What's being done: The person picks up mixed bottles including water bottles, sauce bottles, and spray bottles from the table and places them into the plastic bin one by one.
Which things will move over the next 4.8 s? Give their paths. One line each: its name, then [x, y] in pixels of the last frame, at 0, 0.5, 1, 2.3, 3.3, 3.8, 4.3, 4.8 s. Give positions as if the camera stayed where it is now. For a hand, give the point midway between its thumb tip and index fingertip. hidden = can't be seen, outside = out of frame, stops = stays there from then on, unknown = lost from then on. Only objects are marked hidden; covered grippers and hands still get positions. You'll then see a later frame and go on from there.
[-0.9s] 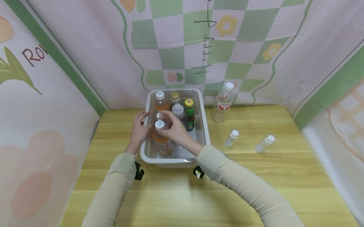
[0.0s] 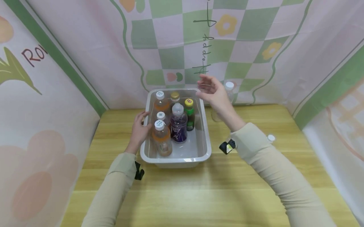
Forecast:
clear water bottle with red and white label: [225, 101] [225, 101] [225, 101] [223, 103] [226, 104] [231, 103] [232, 94] [227, 85]
right hand: [206, 85] [228, 77] [241, 80] [237, 85] [243, 88] [253, 86] [258, 71] [257, 56]

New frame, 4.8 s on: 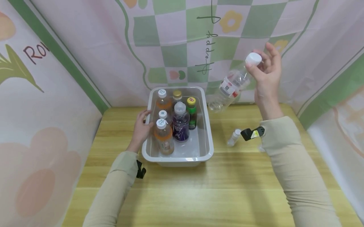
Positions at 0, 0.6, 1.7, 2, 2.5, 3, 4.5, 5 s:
clear water bottle with red and white label: [231, 84] [222, 87] [199, 111] [197, 115] [196, 121] [195, 124] [194, 130] [194, 131]
right hand: [263, 54] [251, 49] [215, 79] [212, 86] [209, 94] [205, 100] [205, 107] [205, 107]

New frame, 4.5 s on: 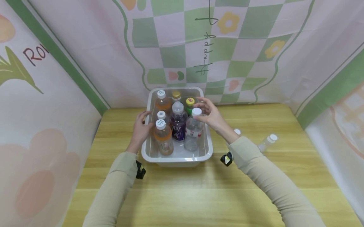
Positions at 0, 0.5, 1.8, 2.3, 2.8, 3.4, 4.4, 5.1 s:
small clear bottle with white cap: [268, 143] [268, 143] [268, 143] [268, 143] [268, 143] [268, 143] [268, 142] [273, 131]
right hand: [204, 107] [204, 107] [226, 102] [243, 102] [270, 107] [281, 120] [280, 128] [292, 116]

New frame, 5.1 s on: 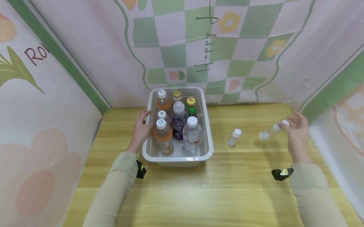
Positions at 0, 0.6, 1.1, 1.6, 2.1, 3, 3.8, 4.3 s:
small clear bottle with white cap: [274, 130] [262, 118] [233, 116] [202, 125] [187, 135] [181, 144] stops
right hand: [293, 116] [283, 102] [248, 100] [211, 109] [190, 123] [182, 136] stops

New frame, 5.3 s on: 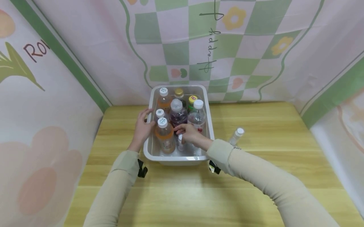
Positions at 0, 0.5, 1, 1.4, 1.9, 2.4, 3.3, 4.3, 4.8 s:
right hand: [187, 137] [186, 135] [189, 131] [197, 127] [223, 116] [241, 115] [247, 125] stops

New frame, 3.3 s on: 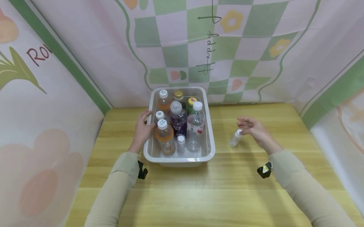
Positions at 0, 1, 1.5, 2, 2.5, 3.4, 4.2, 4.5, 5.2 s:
small clear bottle with white cap: [236, 138] [237, 138] [236, 138] [239, 135] [242, 124] [236, 115] [212, 122] [202, 128] [186, 145]
right hand: [246, 126] [245, 129] [245, 127] [251, 122] [258, 111] [252, 98] [224, 105] [211, 111] [190, 136]

